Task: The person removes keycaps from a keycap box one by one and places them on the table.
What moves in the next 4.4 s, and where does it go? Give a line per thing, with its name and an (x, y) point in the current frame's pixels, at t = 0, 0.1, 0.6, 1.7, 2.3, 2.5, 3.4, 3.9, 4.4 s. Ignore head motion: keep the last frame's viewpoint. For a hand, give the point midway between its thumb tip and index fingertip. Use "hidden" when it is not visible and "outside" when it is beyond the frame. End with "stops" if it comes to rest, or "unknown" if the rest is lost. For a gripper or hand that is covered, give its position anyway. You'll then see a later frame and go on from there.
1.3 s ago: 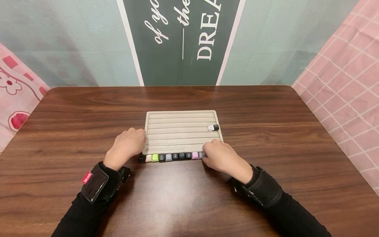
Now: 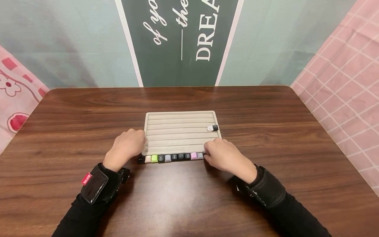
right hand: (213, 157) (215, 155) (219, 147) (222, 129) (217, 127) stops

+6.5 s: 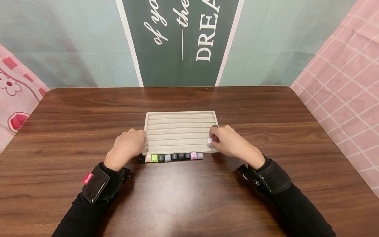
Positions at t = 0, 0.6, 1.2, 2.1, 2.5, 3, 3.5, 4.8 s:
white keycap: (210, 142) (209, 149) (209, 155) (210, 157) (208, 156) stops
right hand: (216, 142) (216, 150) (215, 157) (218, 160) (218, 160) (217, 159) (215, 159) (222, 148)

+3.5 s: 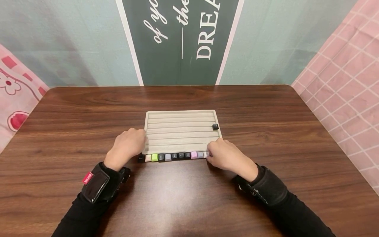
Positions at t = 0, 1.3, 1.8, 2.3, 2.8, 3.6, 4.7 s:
right hand: (216, 159) (223, 148) (225, 137) (226, 127) (225, 124) (222, 127) (223, 129)

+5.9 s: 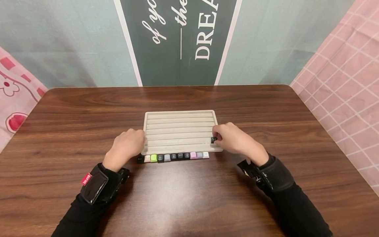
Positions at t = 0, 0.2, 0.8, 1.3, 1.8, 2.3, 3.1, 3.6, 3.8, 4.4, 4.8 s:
black keycap: (214, 140) (214, 143) (215, 150) (216, 155) (214, 156) stops
right hand: (222, 142) (222, 145) (222, 153) (223, 158) (222, 158) (222, 157) (221, 156) (221, 157) (222, 158) stops

